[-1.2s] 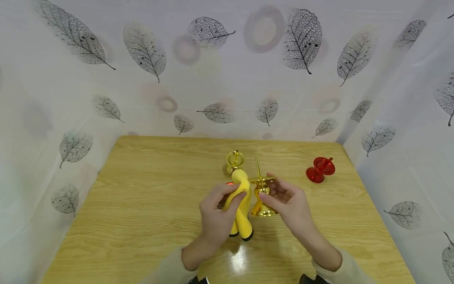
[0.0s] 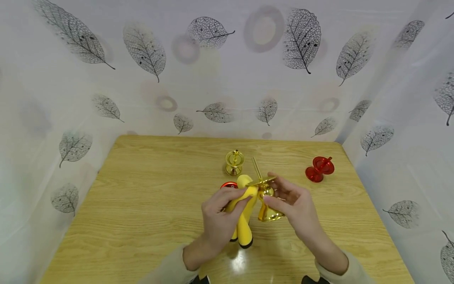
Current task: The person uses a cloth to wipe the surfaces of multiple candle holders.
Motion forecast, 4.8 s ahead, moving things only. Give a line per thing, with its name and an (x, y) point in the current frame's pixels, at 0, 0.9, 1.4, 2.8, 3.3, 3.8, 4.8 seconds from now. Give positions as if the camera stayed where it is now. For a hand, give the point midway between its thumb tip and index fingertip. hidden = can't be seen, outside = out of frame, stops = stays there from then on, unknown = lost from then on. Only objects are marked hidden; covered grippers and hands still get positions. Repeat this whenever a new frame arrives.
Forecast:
yellow cloth with black trim: (244, 211) (237, 213) (224, 211) (222, 190) (232, 184) (226, 190) (222, 179)
tall gold candle holder: (266, 194) (275, 184) (277, 196) (246, 200) (249, 191) (245, 197) (243, 192)
left hand: (249, 195) (240, 199) (225, 196) (232, 189) (231, 195) (229, 193) (224, 196)
right hand: (265, 186) (273, 187) (273, 197) (244, 200) (245, 196) (243, 197) (237, 194)

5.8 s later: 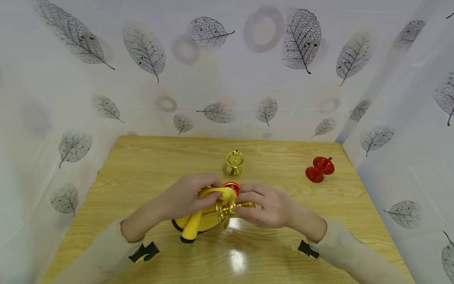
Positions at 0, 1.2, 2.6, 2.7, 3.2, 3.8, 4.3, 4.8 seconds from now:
yellow cloth with black trim: (204, 215) (229, 204) (237, 203) (237, 204) (239, 203) (243, 206) (241, 205) (246, 203)
tall gold candle holder: (231, 208) (252, 177) (253, 181) (253, 181) (256, 182) (258, 182) stops
left hand: (222, 197) (220, 182) (240, 182) (240, 182) (243, 180) (246, 183) (245, 181) (250, 184)
right hand: (234, 211) (252, 176) (253, 182) (253, 182) (257, 182) (258, 184) stops

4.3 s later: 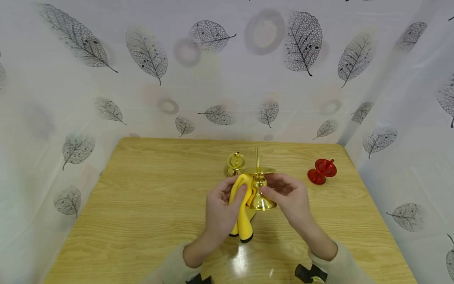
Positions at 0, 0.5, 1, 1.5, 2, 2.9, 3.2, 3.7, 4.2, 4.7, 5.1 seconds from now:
yellow cloth with black trim: (243, 207) (248, 205) (243, 203) (244, 203) (245, 204) (250, 204) (248, 209) (249, 205) (248, 210) (226, 209) (197, 209)
tall gold candle holder: (260, 185) (263, 184) (261, 184) (261, 184) (264, 183) (267, 184) (266, 188) (268, 187) (274, 193) (284, 187) (287, 176)
left hand: (246, 183) (252, 186) (247, 180) (247, 180) (250, 181) (255, 187) (252, 183) (254, 188) (253, 192) (224, 193) (194, 188)
right hand: (262, 185) (262, 185) (260, 185) (263, 185) (261, 185) (264, 187) (264, 191) (269, 181) (275, 184) (284, 180) (289, 173)

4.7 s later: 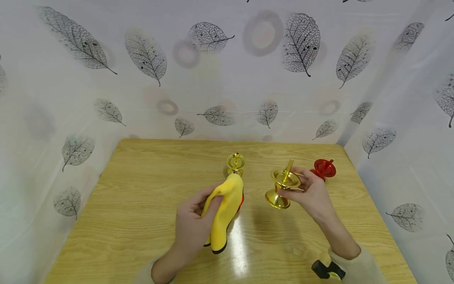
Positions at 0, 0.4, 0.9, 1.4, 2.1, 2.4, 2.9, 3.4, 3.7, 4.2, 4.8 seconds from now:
yellow cloth with black trim: (225, 210) (196, 209) (184, 195) (183, 189) (183, 188) (183, 190) (183, 190) (186, 191) stops
tall gold candle holder: (283, 187) (286, 176) (281, 172) (275, 174) stops
left hand: (222, 194) (192, 189) (181, 175) (177, 170) (177, 169) (176, 170) (177, 171) (179, 172) stops
right hand: (283, 181) (288, 173) (283, 169) (277, 172) (279, 176) (288, 179) (324, 186) (330, 172) (325, 169) stops

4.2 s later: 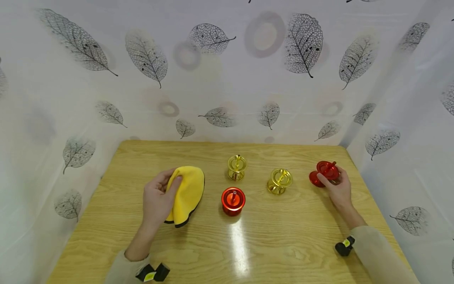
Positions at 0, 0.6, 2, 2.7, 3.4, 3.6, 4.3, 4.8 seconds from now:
yellow cloth with black trim: (187, 194) (188, 192) (216, 202) (234, 209) (232, 213) (231, 213) (227, 229) (231, 220)
tall red candle holder: (324, 173) (330, 175) (263, 198) (259, 207) (263, 205) (263, 205) (256, 210) (253, 210)
left hand: (181, 174) (181, 172) (214, 184) (249, 212) (238, 215) (237, 215) (240, 212) (242, 207)
right hand: (327, 170) (330, 172) (255, 197) (248, 208) (254, 205) (255, 204) (248, 209) (245, 207)

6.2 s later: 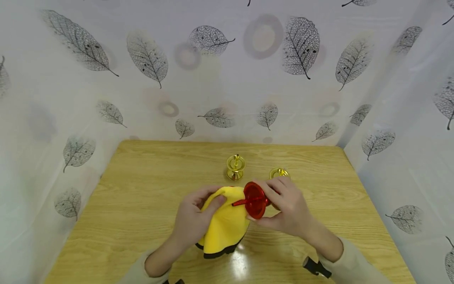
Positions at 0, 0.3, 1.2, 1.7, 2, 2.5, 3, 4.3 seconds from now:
yellow cloth with black trim: (226, 221) (227, 211) (233, 211) (234, 212) (231, 215) (217, 211) (230, 212) (231, 212)
left hand: (228, 195) (225, 198) (244, 208) (245, 207) (238, 203) (222, 194) (244, 204) (234, 201)

